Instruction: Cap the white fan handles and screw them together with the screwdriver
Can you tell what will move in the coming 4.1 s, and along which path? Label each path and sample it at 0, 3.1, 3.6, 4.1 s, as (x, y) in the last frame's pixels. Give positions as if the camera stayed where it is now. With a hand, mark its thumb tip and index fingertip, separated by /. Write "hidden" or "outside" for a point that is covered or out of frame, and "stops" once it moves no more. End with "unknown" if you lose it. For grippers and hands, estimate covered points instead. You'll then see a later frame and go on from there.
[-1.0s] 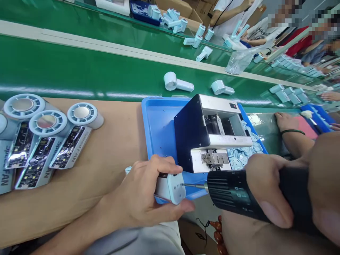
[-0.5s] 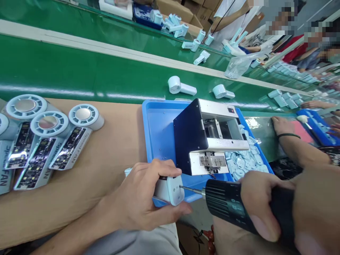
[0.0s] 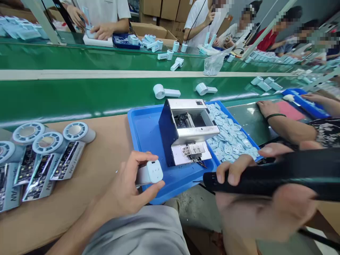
black electric screwdriver: (271, 178) hidden (259, 171) (259, 171)
white handheld fan: hidden outside (7, 251) (135, 198)
left hand: (158, 177)/(154, 158) outside (75, 242)/(23, 223) (159, 229)/(142, 175)

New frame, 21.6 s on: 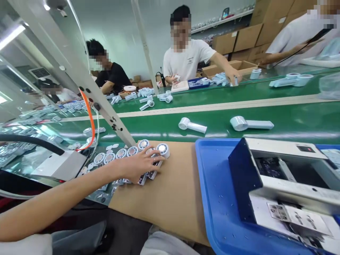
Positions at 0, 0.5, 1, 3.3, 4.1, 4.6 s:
pair of white handheld fans: (154, 161) (165, 159) (178, 176) hidden (192, 190) (194, 189)
pale blue handle cap: hidden hidden hidden outside (193, 202) (194, 199)
left hand: (138, 178)/(159, 174) (157, 164)/(174, 161) (187, 181)/(181, 162) unknown

